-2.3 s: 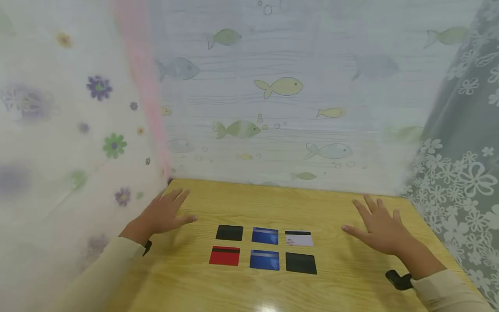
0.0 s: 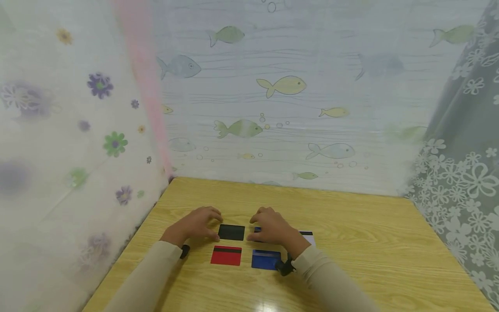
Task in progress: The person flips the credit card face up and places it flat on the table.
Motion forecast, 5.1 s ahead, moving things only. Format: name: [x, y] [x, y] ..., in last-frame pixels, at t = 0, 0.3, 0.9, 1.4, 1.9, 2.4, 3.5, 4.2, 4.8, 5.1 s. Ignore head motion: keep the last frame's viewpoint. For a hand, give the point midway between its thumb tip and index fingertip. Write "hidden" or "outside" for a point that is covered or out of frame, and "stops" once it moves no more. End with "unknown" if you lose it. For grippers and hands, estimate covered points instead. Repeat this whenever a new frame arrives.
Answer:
black VIP card: [232, 232] [231, 232] [232, 232] [231, 232] [232, 232] [231, 232] [232, 224] stops
left hand: [219, 230] [219, 232] [220, 233] [219, 233] [219, 232] [219, 232] [224, 219] [226, 214] [225, 230] [223, 229]
right hand: [246, 231] [240, 234] [239, 234] [238, 233] [239, 234] [239, 234] [233, 231] [227, 223] stops

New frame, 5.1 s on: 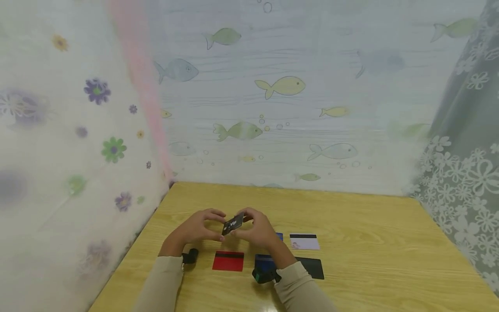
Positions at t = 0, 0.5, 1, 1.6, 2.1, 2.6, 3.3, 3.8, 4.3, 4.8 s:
black VIP card: [233, 224] [232, 227] [233, 230] [233, 235] [233, 236] [232, 236] [234, 236] [234, 236] [234, 236] hidden
left hand: [224, 230] [222, 229] [222, 231] [222, 235] [221, 236] [221, 236] [223, 232] [237, 230] [248, 231] [258, 236]
right hand: [230, 223] [237, 224] [239, 231] [240, 238] [239, 238] [239, 238] [240, 236] [252, 233] [265, 234] [276, 237]

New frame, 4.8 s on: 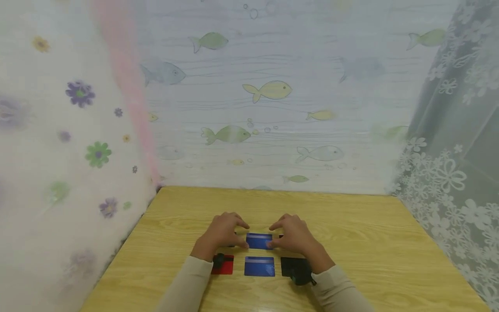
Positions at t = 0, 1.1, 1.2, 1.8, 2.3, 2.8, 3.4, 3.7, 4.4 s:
blue VIP card: [260, 241] [260, 241] [259, 241] [260, 242] [259, 241] [259, 242] [260, 240] [260, 238] [264, 230]
left hand: [248, 238] [247, 242] [247, 242] [247, 241] [246, 242] [247, 243] [248, 239] [249, 236] [254, 226]

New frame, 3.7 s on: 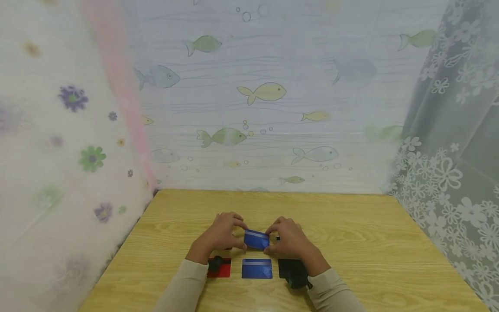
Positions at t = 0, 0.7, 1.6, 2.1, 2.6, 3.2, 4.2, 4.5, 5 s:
blue VIP card: [257, 240] [260, 231] [262, 227] [260, 227] [259, 228] [259, 228] [258, 234] [257, 237] [256, 241]
left hand: [246, 238] [250, 228] [254, 225] [253, 231] [252, 235] [251, 239] [246, 237] [245, 240] [245, 243]
right hand: [262, 244] [261, 235] [257, 230] [257, 229] [257, 228] [257, 228] [263, 234] [263, 238] [263, 242]

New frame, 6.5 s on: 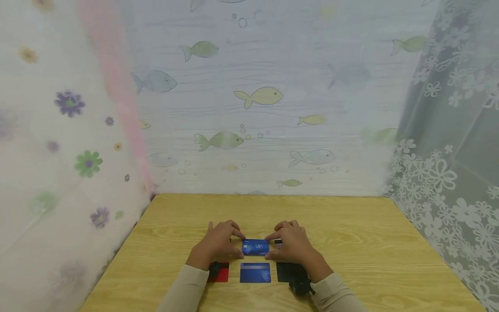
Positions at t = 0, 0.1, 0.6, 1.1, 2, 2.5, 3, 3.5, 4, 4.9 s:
pale pink card: [278, 244] [278, 244] [278, 244] [278, 244] [287, 246] [287, 246] [288, 247] [289, 247] [289, 246] [288, 241]
left hand: [243, 249] [243, 248] [245, 243] [263, 239] [277, 248] [277, 249] [277, 248] [278, 248] [278, 248] [276, 242]
right hand: [262, 248] [262, 248] [266, 244] [281, 239] [294, 246] stops

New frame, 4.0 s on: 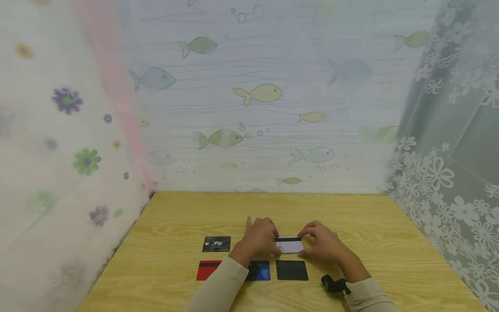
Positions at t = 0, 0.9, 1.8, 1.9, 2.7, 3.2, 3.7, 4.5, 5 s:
pale pink card: [289, 245] [288, 240] [292, 237] [292, 236] [295, 229] [293, 231] [294, 233] [293, 237] [290, 242]
left hand: [278, 247] [276, 240] [284, 231] [285, 231] [286, 232] [286, 240] [284, 241] [281, 241] [279, 245]
right hand: [296, 246] [295, 242] [289, 240] [289, 239] [292, 231] [292, 230] [293, 232] [298, 235] [296, 242]

